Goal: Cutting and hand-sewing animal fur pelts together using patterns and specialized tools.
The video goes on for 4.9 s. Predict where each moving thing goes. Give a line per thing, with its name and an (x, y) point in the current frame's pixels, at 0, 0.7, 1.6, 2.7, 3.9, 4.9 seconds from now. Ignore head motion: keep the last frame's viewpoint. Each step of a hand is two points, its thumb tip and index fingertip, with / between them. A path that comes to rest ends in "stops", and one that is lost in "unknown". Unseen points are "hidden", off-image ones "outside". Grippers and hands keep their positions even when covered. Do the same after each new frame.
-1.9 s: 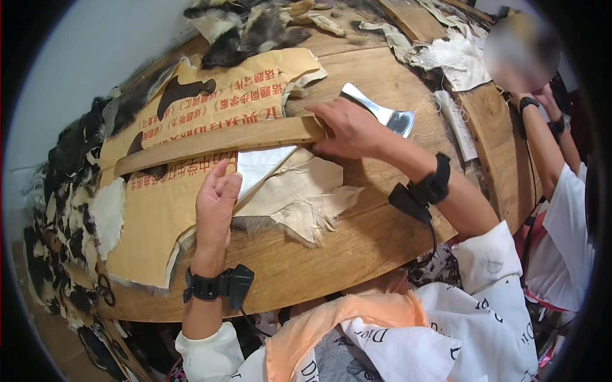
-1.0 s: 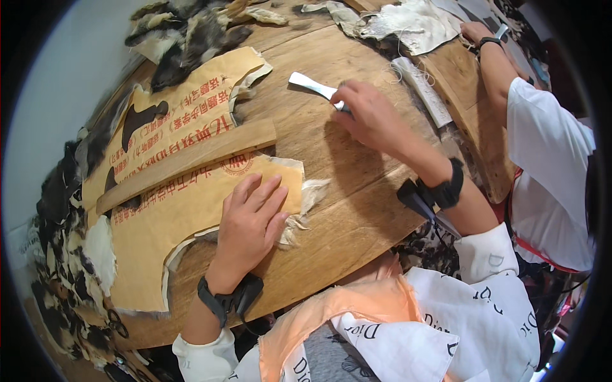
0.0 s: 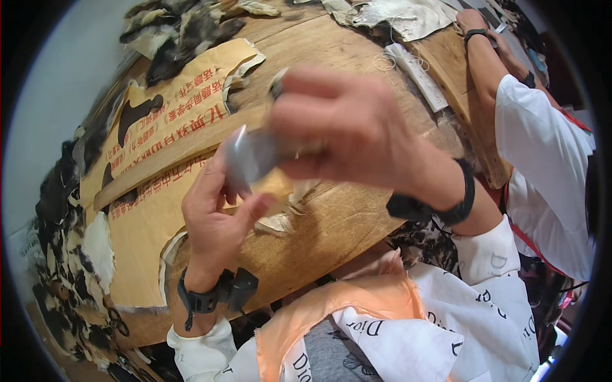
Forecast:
silver fan-shaped knife: (263, 148) (235, 188) (248, 191) (265, 188) (299, 63) (266, 182)
small pale fur offcut: (275, 223) (275, 223) (275, 223) (275, 223) (275, 223) (262, 214)
left hand: (266, 185)/(251, 143) (251, 180)/(261, 178) (269, 186)/(275, 184) (296, 184)/(292, 178) (213, 216)/(209, 208) (301, 229)/(299, 230)
right hand: (276, 157)/(291, 132) (305, 179)/(306, 162) (315, 168)/(319, 165) (316, 184)/(316, 178) (239, 37)/(206, 65) (272, 202)/(269, 206)

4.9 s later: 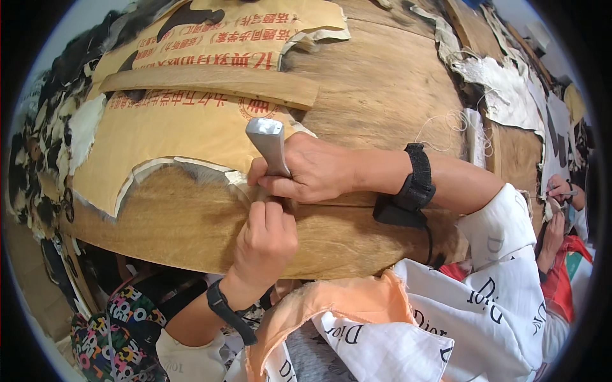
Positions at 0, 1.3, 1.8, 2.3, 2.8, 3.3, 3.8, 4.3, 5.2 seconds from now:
long wooden slat: (208, 81) (208, 81) (208, 81) (208, 81) (208, 81) (208, 81) (193, 66) (188, 76) (457, 127)
silver fan-shaped knife: (274, 160) (295, 168) (276, 164) (249, 153) (246, 135) (171, 129) (160, 90) (170, 83) (460, 202)
small pale fur offcut: (251, 188) (250, 190) (244, 185) (251, 212) (89, 225) hidden hidden hidden hidden
round white pelt piece: (84, 129) (84, 129) (84, 129) (84, 129) (84, 129) (84, 129) (89, 127) (64, 133) (58, 137)
left hand: (279, 223)/(277, 224) (274, 210)/(275, 199) (271, 204)/(271, 192) (253, 195)/(257, 189) (84, 250)/(80, 238) (84, 224)/(80, 221) (90, 134)/(87, 122) (86, 139)/(86, 125) (92, 146)/(88, 131)
right hand: (267, 184)/(263, 184) (292, 195)/(284, 187) (281, 191)/(276, 183) (251, 177)/(245, 170) (238, 167)/(246, 157) (241, 115)/(228, 107) (214, 101)/(208, 69) (204, 101)/(202, 74) (443, 199)/(461, 184)

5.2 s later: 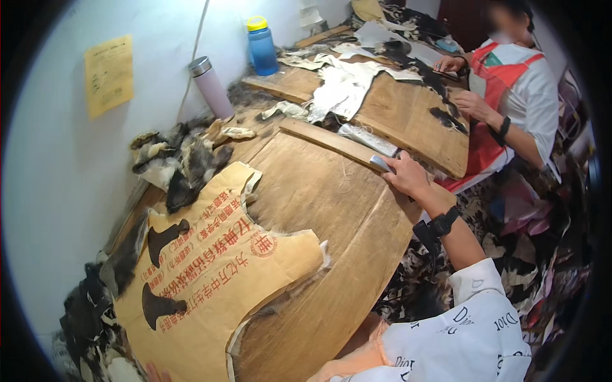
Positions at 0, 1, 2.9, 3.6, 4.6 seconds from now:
long wooden slat: (344, 146) (358, 146) stops
silver fan-shaped knife: (387, 167) hidden (324, 182) stops
tan paper pattern with red print: (206, 272) (206, 272) (197, 304) (202, 297) (201, 261)
left hand: (165, 373)/(150, 365) outside/(155, 377) (158, 381)/outside outside/(157, 380) (72, 334)/(80, 312)
right hand: (386, 177)/(382, 160) (284, 193)/(280, 183) (218, 237)/(203, 221) (188, 263)/(178, 244) (254, 220)/(237, 211)

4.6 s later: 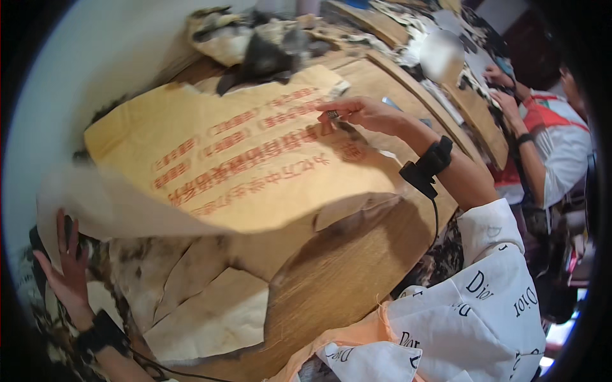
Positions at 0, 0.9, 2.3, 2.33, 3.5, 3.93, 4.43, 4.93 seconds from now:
tan paper pattern with red print: (234, 162) (204, 118) (74, 268) stops
large pieced fur pelt panel: (182, 263) (182, 263) (205, 203) (204, 202) (222, 165) (216, 159) stops
angular cream pelt piece with grey fur: (212, 320) hidden (217, 317) (216, 319) (127, 177) (156, 204) (160, 203) (114, 191)
left hand: (37, 251)/(54, 215) (151, 156)/(152, 135) (151, 333)/(144, 328) (151, 333)/(143, 326) (75, 196)/(76, 189) (123, 197)/(116, 190) (116, 166)/(112, 160) (109, 252)/(108, 248)
right hand: (334, 126)/(315, 111) (348, 102)/(346, 95) (401, 180)/(383, 167) (401, 177)/(384, 166) (345, 76)/(340, 73) (341, 74)/(337, 66) (354, 78)/(342, 66) (381, 136)/(372, 135)

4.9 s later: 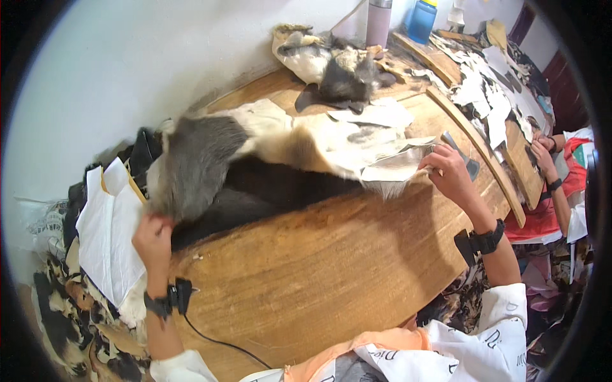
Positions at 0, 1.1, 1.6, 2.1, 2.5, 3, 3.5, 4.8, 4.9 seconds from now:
large pieced fur pelt panel: (287, 162) (290, 193) stops
angular cream pelt piece with grey fur: (196, 167) (265, 316) (295, 338) (302, 334) (289, 330) (288, 334) (309, 327) stops
left hand: (165, 223)/(165, 220) (236, 340)/(234, 327) (274, 370)/(272, 363) (270, 321)/(270, 311) (213, 364)/(217, 344) (225, 370)/(227, 359) (312, 281)/(310, 276) (326, 286)/(334, 277) (326, 285)/(334, 277)
right hand: (434, 166)/(427, 164) (374, 258)/(361, 252) (379, 260)/(362, 252) (334, 304)/(326, 268) (338, 289)/(338, 289) (341, 292)/(348, 295) (343, 294)/(349, 294) (344, 290)/(349, 281) (343, 289)/(347, 281)

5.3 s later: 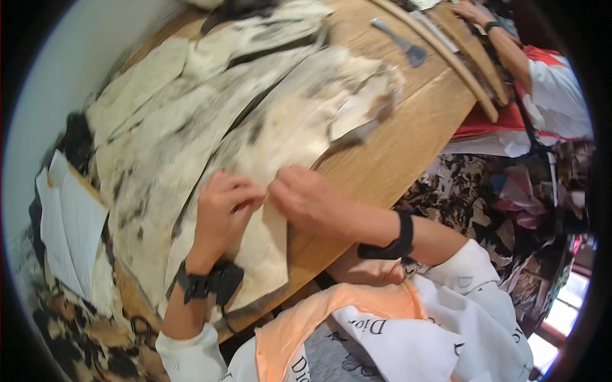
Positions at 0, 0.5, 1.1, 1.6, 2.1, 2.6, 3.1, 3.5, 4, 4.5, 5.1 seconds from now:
angular cream pelt piece with grey fur: (256, 253) (254, 226) hidden hidden hidden hidden hidden hidden hidden hidden hidden
needle with white thread: hidden (441, 52) (421, 16) (484, 41) (569, 211) (505, 188) (427, 174) (343, 166) (345, 168) (340, 169) (330, 169)
left hand: (255, 202)/(257, 196) (249, 207)/(251, 196) (247, 209)/(247, 207) (250, 207)/(247, 204) (246, 196)/(244, 193) (240, 189)/(237, 192) (246, 185)/(243, 183) (246, 184)/(242, 184) (247, 187)/(246, 184) (250, 190)/(249, 192) (237, 178)/(243, 177)
right hand: (280, 204)/(279, 196) (444, 54)/(442, 53) (422, 18)/(422, 19) (492, 42)/(492, 42) (579, 226)/(579, 227) (505, 194)/(507, 186) (253, 177)/(254, 173) (267, 171)/(272, 165) (264, 175)/(272, 170) (255, 178)/(266, 169) (246, 184)/(256, 172)

